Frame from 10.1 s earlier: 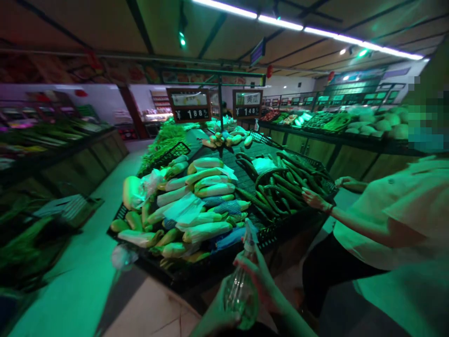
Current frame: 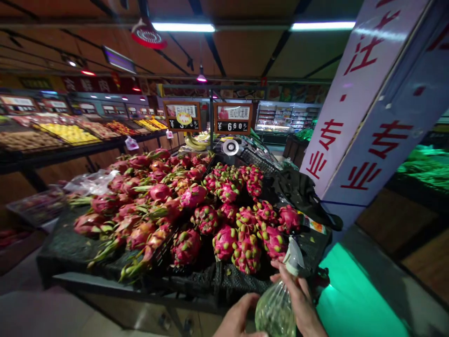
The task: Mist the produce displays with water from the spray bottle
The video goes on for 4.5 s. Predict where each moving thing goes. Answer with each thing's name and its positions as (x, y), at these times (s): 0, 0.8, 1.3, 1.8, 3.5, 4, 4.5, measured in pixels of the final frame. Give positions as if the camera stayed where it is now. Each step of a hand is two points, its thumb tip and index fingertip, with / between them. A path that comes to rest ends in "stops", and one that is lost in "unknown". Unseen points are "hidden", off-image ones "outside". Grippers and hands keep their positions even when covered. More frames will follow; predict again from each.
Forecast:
clear spray bottle: (279, 306) (231, 276) (271, 249) (241, 227) outside (70, 300) (45, 274)
left hand: outside/(264, 300) (236, 316)/(220, 268) (276, 289)/(258, 246) (247, 259)/(235, 231) unknown
right hand: (280, 265)/(274, 263) (226, 248)/(218, 240) (278, 220)/(270, 216) (241, 201)/(239, 195) outside (69, 278)/(85, 265) (62, 247)/(64, 250)

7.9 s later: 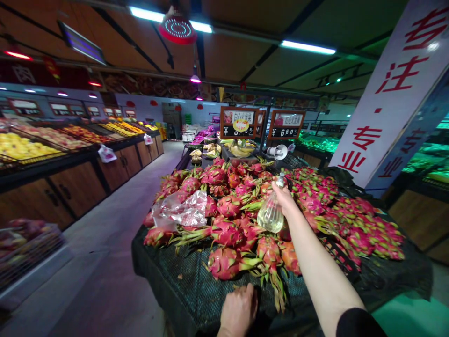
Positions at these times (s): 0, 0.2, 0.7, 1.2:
clear spray bottle: (272, 210) (269, 222) (222, 293) (263, 307)
right hand: (270, 180)/(271, 186) (262, 190)/(266, 195) (204, 250)/(207, 258) (256, 258)/(254, 255)

